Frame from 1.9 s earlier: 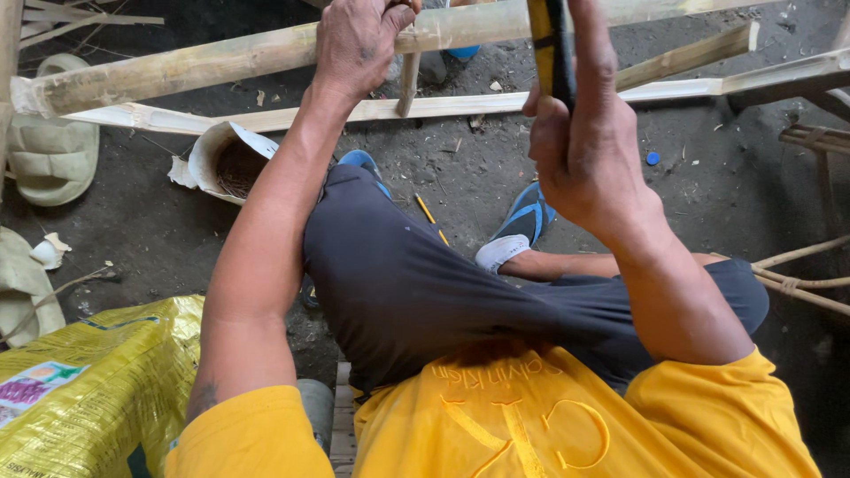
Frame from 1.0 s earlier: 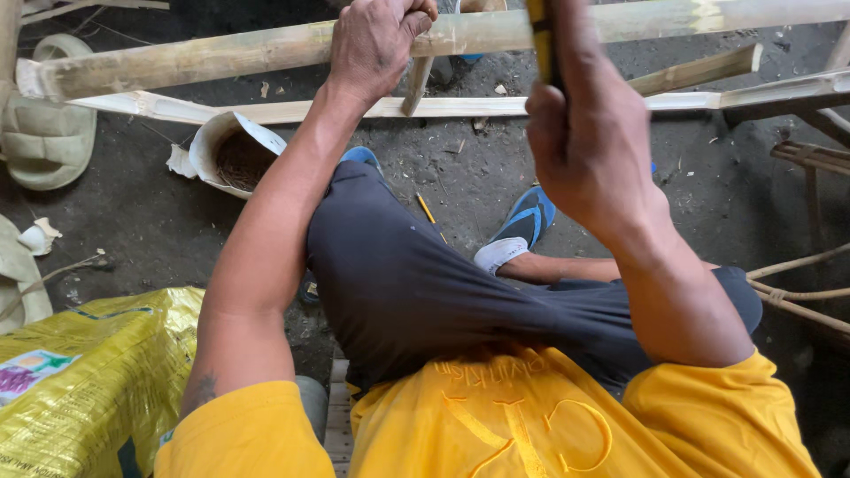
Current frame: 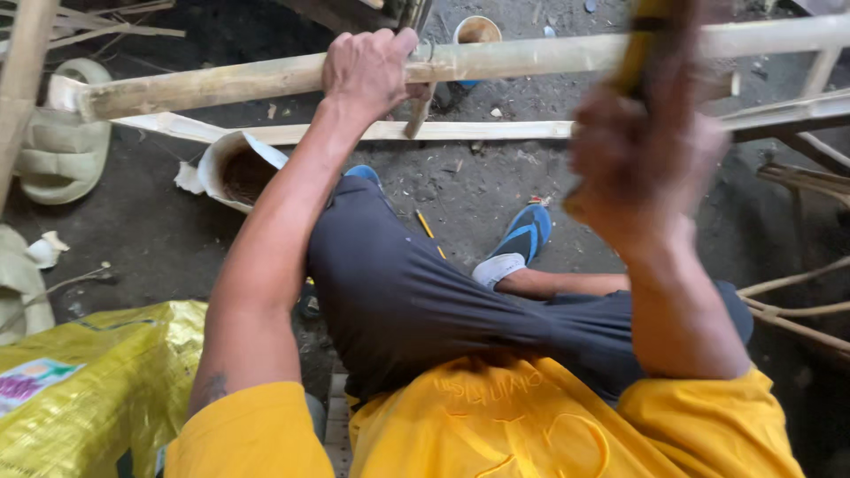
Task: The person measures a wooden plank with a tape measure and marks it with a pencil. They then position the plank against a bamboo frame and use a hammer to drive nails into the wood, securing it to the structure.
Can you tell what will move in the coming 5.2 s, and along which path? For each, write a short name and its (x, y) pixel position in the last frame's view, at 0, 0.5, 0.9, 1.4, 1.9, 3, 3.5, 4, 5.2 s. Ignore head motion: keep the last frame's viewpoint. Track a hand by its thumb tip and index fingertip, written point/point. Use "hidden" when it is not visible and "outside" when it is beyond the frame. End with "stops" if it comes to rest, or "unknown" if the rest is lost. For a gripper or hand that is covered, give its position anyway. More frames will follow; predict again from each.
claw hammer with yellow and black handle: (647, 33) (655, 25) (521, 43) (536, 34) (513, 35) (199, 15) (199, 21) (206, 23) (168, 18)
long bamboo frame with struts: (525, 58) (525, 52) (513, 52) (503, 60) (439, 69) (332, 30) (340, 34) (353, 32) (355, 12)
left hand: (430, 85)/(407, 47) (429, 87)/(408, 48) (434, 87)/(408, 48) (398, 96)/(388, 49) (104, 123)/(41, 81) unknown
right hand: (547, 128)/(585, 37) (574, 105)/(603, 28) (538, 109)/(551, 32) (528, 81)/(545, 53) (517, 75)/(526, 43) (232, 57)/(204, 7) (229, 60)/(209, 23) (235, 63)/(211, 24) (215, 60)/(195, 16)

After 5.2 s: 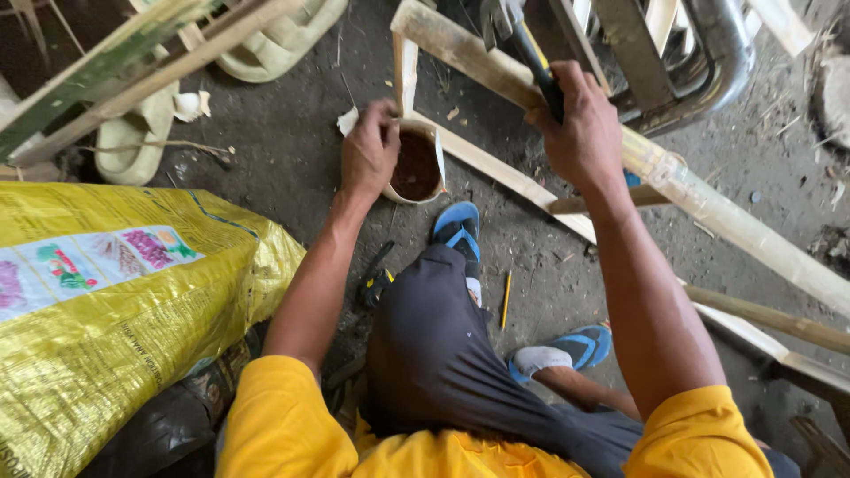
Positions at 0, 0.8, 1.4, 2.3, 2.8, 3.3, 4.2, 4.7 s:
claw hammer with yellow and black handle: (534, 60) (546, 46) (452, 33) (498, 63) (608, 26) (508, 50) (526, 52) (436, 55)
long bamboo frame with struts: (691, 193) (700, 202) (694, 191) (697, 197) (711, 218) (701, 201) (699, 213) (704, 207)
left hand: (394, 121)/(392, 109) (411, 12)/(412, 10) (411, 17)/(412, 16) (440, 50)/(412, 8) (442, 50)/(425, 22) (444, 50)/(426, 24) (444, 55)/(396, 3) (444, 50)/(401, 4)
right hand: (533, 112)/(555, 77) (539, 96)/(559, 63) (478, 89)/outside (512, 131)/(517, 57) (553, 97)/(604, 29) (495, 100)/(503, 26) (479, 97)/(489, 29) (477, 86)/(477, 34)

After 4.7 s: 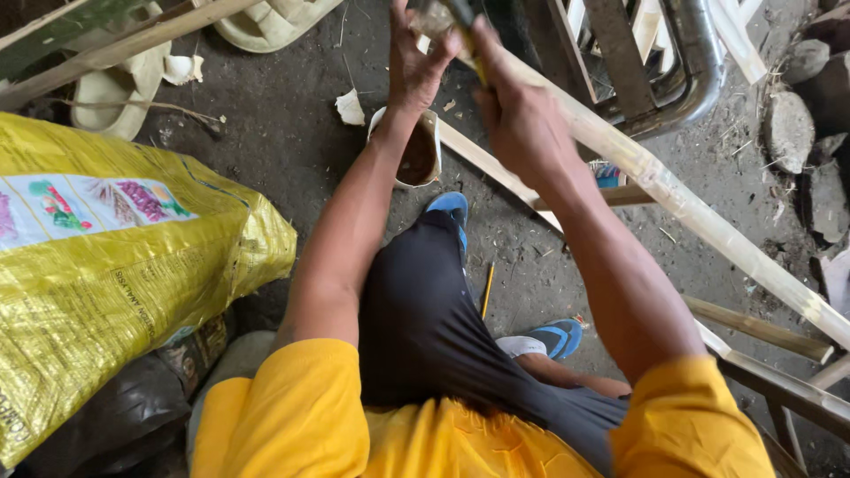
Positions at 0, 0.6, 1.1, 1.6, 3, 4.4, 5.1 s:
claw hammer with yellow and black handle: (467, 33) (553, 95) (558, 32) (569, 25) (530, 29) (560, 64) (525, 34)
long bamboo frame with struts: (691, 212) (694, 209) (691, 192) (699, 221) (685, 233) (681, 240) (681, 240)
left hand: (459, 37)/outside (409, 148)/(412, 151) (407, 142)/(408, 136) (378, 31)/(378, 24) (410, 1)/outside (427, 44)/outside (425, 56)/(413, 6)
right hand: (502, 71)/(514, 16) (564, 46)/(564, 48) (543, 37)/(580, 6) (551, 34)/outside (534, 78)/(573, 2) (531, 99)/(576, 34) (534, 83)/(561, 22)

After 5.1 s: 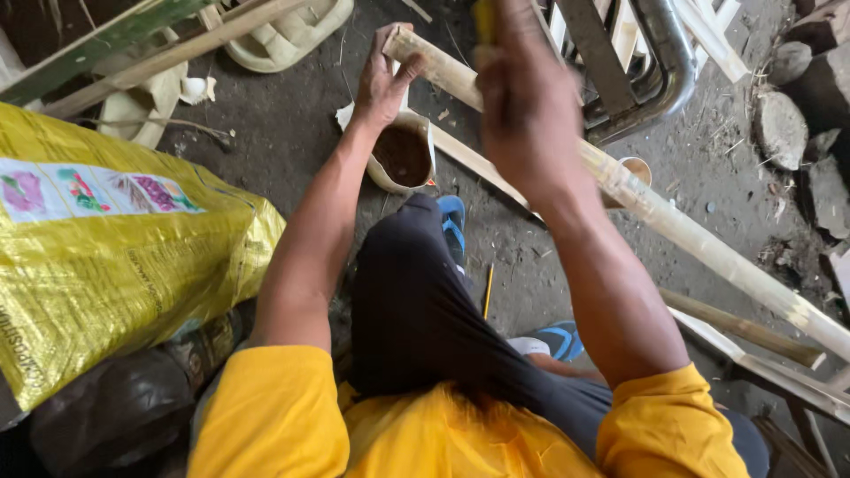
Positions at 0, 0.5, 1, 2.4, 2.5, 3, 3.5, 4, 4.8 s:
claw hammer with yellow and black handle: (489, 27) (532, 26) (510, 27) (684, 206) (684, 207) (840, 277) (752, 351) (809, 342) (762, 320)
long bamboo frame with struts: (671, 222) (677, 224) (680, 227) (628, 218) (638, 214) (693, 248) (609, 170) (560, 146) (564, 144)
left hand: (418, 66)/(408, 26) (430, 79)/(410, 16) (431, 80)/(391, 2) unknown
right hand: (503, 70)/(515, 13) (514, 83)/(535, 13) (497, 71)/(523, 0) (660, 233)/(677, 234) (659, 229)/(680, 241) (772, 308)/(799, 305) (723, 368)/(768, 349) (773, 359)/(788, 352) (730, 334)/(766, 329)

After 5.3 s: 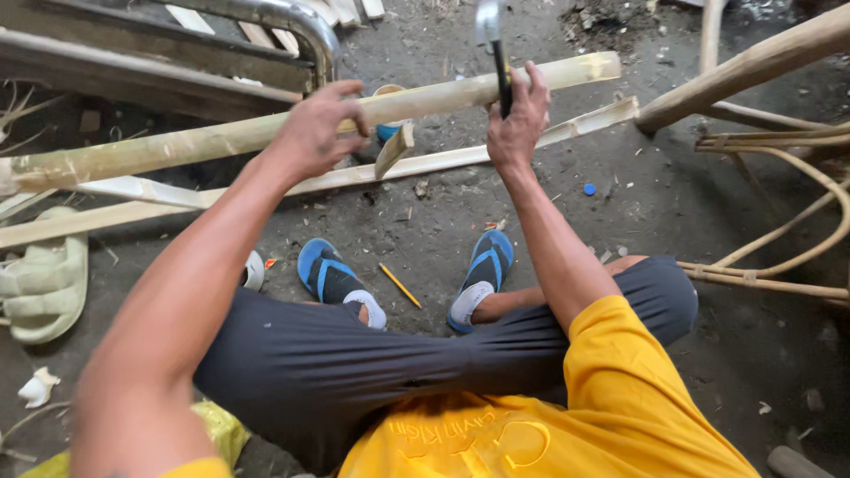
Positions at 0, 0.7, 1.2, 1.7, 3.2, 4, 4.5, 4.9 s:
claw hammer with yellow and black handle: (501, 69) (432, 151) (444, 156) (430, 160) (503, 159) (441, 146) (479, 178) (441, 210)
long bamboo frame with struts: (232, 141) (223, 152) (225, 150) (235, 146) (230, 157) (218, 156) (226, 161) (244, 157)
left hand: (362, 140)/(357, 126) (365, 136)/(360, 124) (382, 145)/(377, 128) (383, 143)/(375, 130) (386, 128)/(387, 121) (388, 137)/(387, 125) (407, 160)/(396, 122) (404, 160)/(397, 125)
right hand: (493, 109)/(509, 79) (393, 163)/(408, 145) (408, 171)/(423, 158) (397, 167)/(404, 166) (512, 203)/(514, 165) (462, 180)/(462, 143) (486, 211)/(484, 194) (448, 216)/(434, 214)

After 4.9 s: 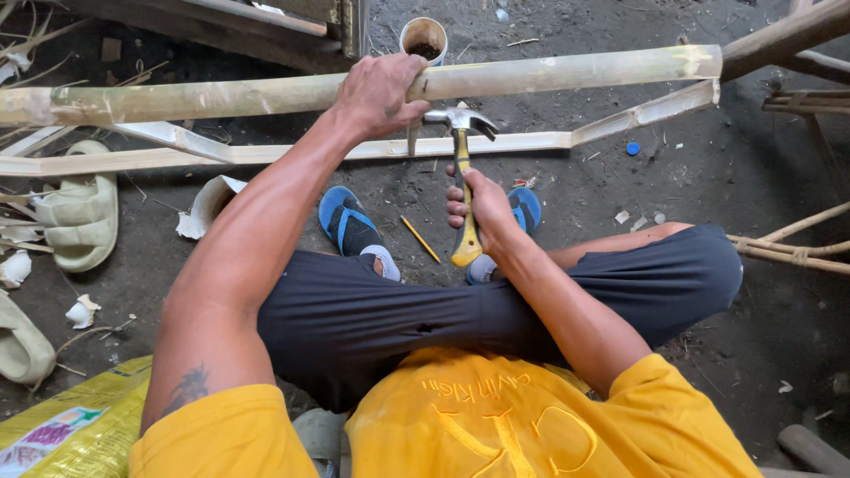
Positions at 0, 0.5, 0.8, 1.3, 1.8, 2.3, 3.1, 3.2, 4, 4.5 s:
claw hammer with yellow and black handle: (464, 166) (527, 119) (468, 112) (474, 111) (490, 101) (479, 92) (444, 78) (441, 74) (447, 84) (483, 72)
long bamboo frame with struts: (259, 96) (252, 96) (245, 96) (246, 117) (249, 108) (237, 105) (246, 96) (243, 94) (230, 104) (258, 91)
left hand: (426, 108)/(421, 68) (421, 109)/(413, 73) (422, 109)/(416, 69) (424, 109)/(415, 73) (423, 107)/(394, 78) (410, 107)/(392, 73) (249, 229)/(252, 227) (257, 224)/(258, 226) (250, 192)/(250, 184) (419, 42)/(419, 39)
right hand: (470, 173)/(456, 171) (526, 175)/(520, 160) (494, 136)/(501, 93) (494, 141)/(502, 115) (507, 133)/(520, 121) (487, 128)/(502, 113) (448, 112)/(441, 87) (448, 111)/(439, 86) (448, 123)/(463, 75) (486, 105)/(491, 58)

